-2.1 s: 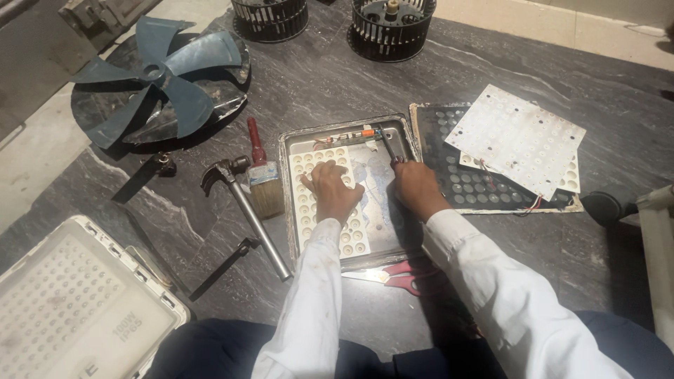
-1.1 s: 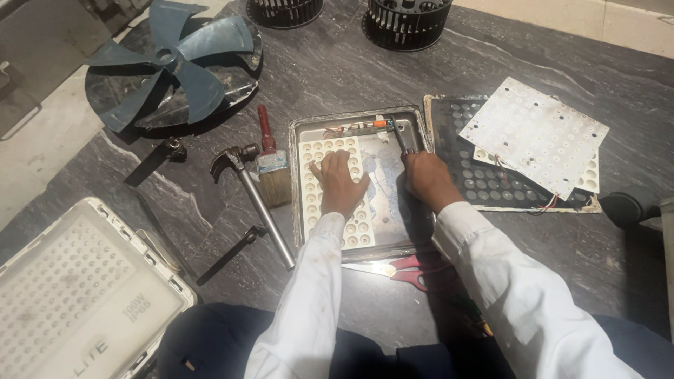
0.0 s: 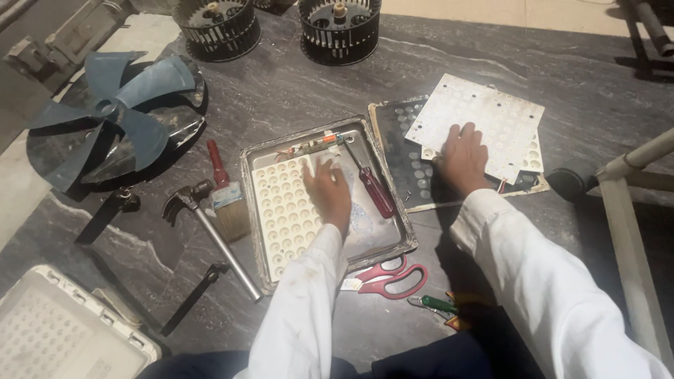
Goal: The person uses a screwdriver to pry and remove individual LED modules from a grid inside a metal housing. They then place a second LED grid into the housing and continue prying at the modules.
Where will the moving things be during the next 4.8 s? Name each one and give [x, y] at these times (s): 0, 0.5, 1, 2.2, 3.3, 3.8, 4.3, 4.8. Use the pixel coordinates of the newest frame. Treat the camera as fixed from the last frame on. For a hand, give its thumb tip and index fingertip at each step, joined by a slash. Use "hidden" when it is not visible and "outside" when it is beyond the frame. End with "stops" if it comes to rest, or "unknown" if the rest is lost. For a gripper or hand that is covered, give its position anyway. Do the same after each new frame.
square metal LED board, white with grey back: [476, 126] [477, 118] [457, 93] [420, 101] stops
white plastic LED reflector grid: [487, 148] [487, 148] [487, 148] [484, 143] [411, 135] [358, 164] [328, 143] [340, 148]
left hand: [336, 169]/[332, 161] [386, 174]/[372, 164] [394, 183]/[394, 155] [433, 197]/[414, 167] [345, 159]/[360, 160] [321, 168]/[331, 169] [326, 196]/[317, 181] [324, 203]/[319, 186]
right hand: [439, 148]/[450, 134] [465, 156]/[464, 154] [468, 113]/[468, 113] [445, 128]/[460, 130] [446, 135]/[441, 136] [396, 179]/[394, 174] [374, 149]/[369, 154] [372, 176]/[366, 163]

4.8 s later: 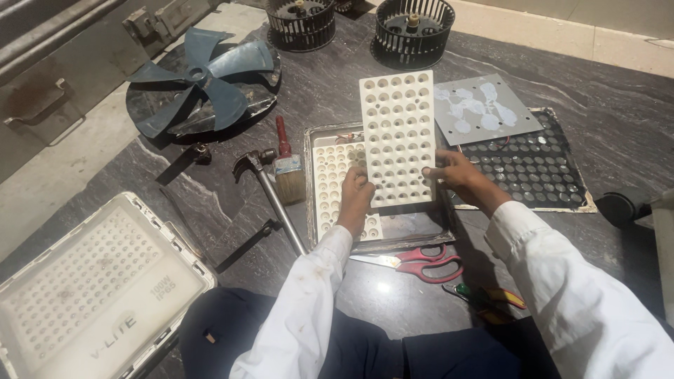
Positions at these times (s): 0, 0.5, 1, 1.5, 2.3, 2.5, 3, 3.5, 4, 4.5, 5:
red-handled screwdriver: hidden hidden hidden hidden hidden hidden hidden [466, 142] [443, 152] [423, 156] [417, 154]
white plastic LED reflector grid: [398, 139] [402, 144] [406, 159] [405, 157] [394, 167] [397, 168] [399, 170] [392, 164] [408, 184] [407, 186] [401, 183]
left hand: [373, 188]/[371, 172] [368, 188]/[369, 173] [369, 176]/[375, 175] [374, 177]/[377, 181] [363, 178]/[371, 184] [364, 180]/[370, 183] [366, 182]/[373, 187] [360, 181]/[367, 194] [379, 181]/[380, 196] [380, 192]/[377, 183] [383, 195]/[379, 179]
right hand: [422, 172]/[417, 160] [424, 185]/[416, 163] [432, 193]/[423, 173] [430, 194]/[424, 174] [425, 196]/[427, 171] [441, 164]/[431, 162] [427, 174]/[439, 171] [452, 153]/[459, 164] [435, 174]/[445, 165] [427, 180]/[432, 163] [425, 178]/[429, 159]

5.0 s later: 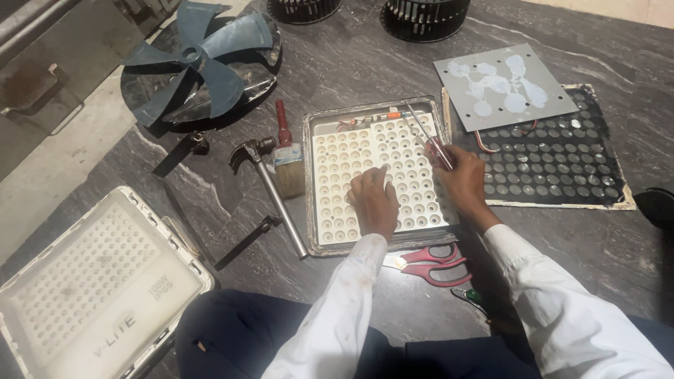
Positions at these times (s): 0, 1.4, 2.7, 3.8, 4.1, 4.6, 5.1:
red-handled screwdriver: [430, 140] [424, 145] [424, 135] [420, 134] [401, 126] [398, 121] [396, 120]
left hand: [391, 186]/[386, 169] [393, 185]/[390, 183] [394, 183]/[391, 183] [389, 187]/[390, 180] [389, 189]/[387, 169] [392, 192]/[385, 170] [393, 187]/[392, 165]
right hand: [437, 167]/[443, 146] [434, 166]/[439, 152] [440, 132]/[444, 123] [429, 130]/[436, 120] [402, 123]/[403, 98] [393, 115]/[401, 106] [391, 119]/[386, 89]

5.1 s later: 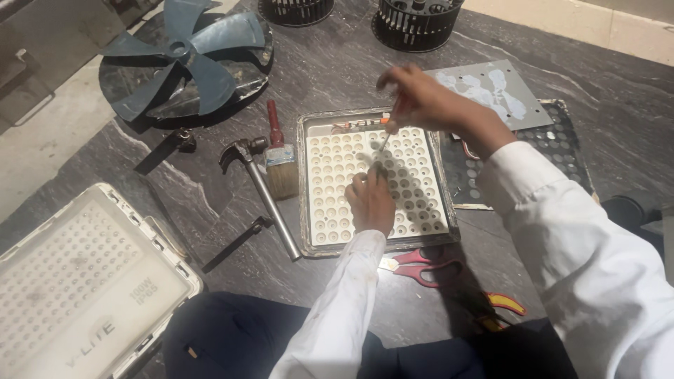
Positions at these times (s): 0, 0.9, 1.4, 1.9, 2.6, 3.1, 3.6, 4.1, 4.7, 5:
red-handled screwdriver: [392, 125] [393, 120] [393, 119] [392, 118] [385, 120] [387, 117] [393, 119] [391, 121] [416, 114] [409, 164]
left hand: [383, 190]/[382, 169] [385, 195]/[385, 177] [389, 192]/[383, 178] [390, 193]/[383, 177] [393, 200]/[383, 191] [389, 196]/[383, 183] [389, 190]/[382, 173] [390, 193]/[382, 188] [386, 184]/[373, 158] [380, 197]/[397, 189]
right hand: [387, 124]/[382, 94] [389, 110]/[404, 98] [388, 101]/[400, 90] [393, 108]/[391, 88] [381, 108]/[379, 100] [378, 111]/[372, 92] [386, 119]/[394, 97] [384, 109]/[408, 101] [414, 114]/[428, 91] [417, 160]/[424, 135]

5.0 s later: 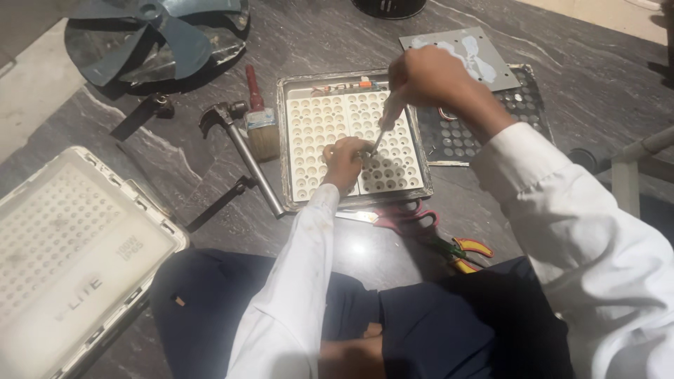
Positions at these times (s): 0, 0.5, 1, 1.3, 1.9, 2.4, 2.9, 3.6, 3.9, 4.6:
red-handled screwdriver: [386, 121] [403, 128] [457, 125] [459, 118] [404, 119] [391, 126] [387, 130] [385, 132] [385, 135] [387, 140]
left hand: [361, 160]/[376, 152] [370, 163]/[381, 164] [425, 166]/[426, 153] [426, 167]/[423, 145] [387, 161]/[378, 154] [364, 160]/[363, 152] [361, 164]/[363, 156] [360, 166]/[368, 157] [363, 169]/[373, 160] [357, 172]/[375, 160]
right hand: [393, 116]/[400, 92] [408, 124]/[422, 104] [460, 124]/[477, 105] [463, 117]/[482, 95] [412, 120]/[433, 99] [403, 117]/[415, 97] [394, 122]/[406, 103] [393, 109]/[404, 94] [387, 118]/[404, 114] [385, 120]/[403, 116]

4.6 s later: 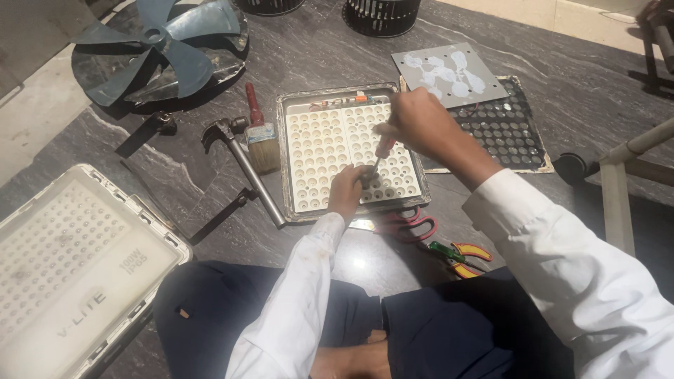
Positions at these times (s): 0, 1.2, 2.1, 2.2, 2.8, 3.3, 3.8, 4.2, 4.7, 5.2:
red-handled screwdriver: [383, 148] [380, 148] [381, 149] [382, 150] [376, 146] [377, 142] [370, 139] [370, 140] stops
left hand: [356, 182]/[372, 170] [360, 179]/[374, 170] [355, 175]/[367, 157] [359, 173]/[369, 163] [358, 170]/[369, 163] [359, 171]/[367, 164] [353, 171]/[359, 152] [354, 162]/[362, 159] [356, 172]/[361, 161] [357, 167]/[359, 165]
right hand: [381, 130]/[398, 126] [385, 129]/[392, 120] [378, 149]/[383, 133] [374, 139]/[383, 115] [376, 128]/[374, 120] [378, 130]/[379, 115] [374, 124]/[376, 116] [376, 131]/[373, 120] [359, 134]/[376, 120] [369, 132]/[377, 122]

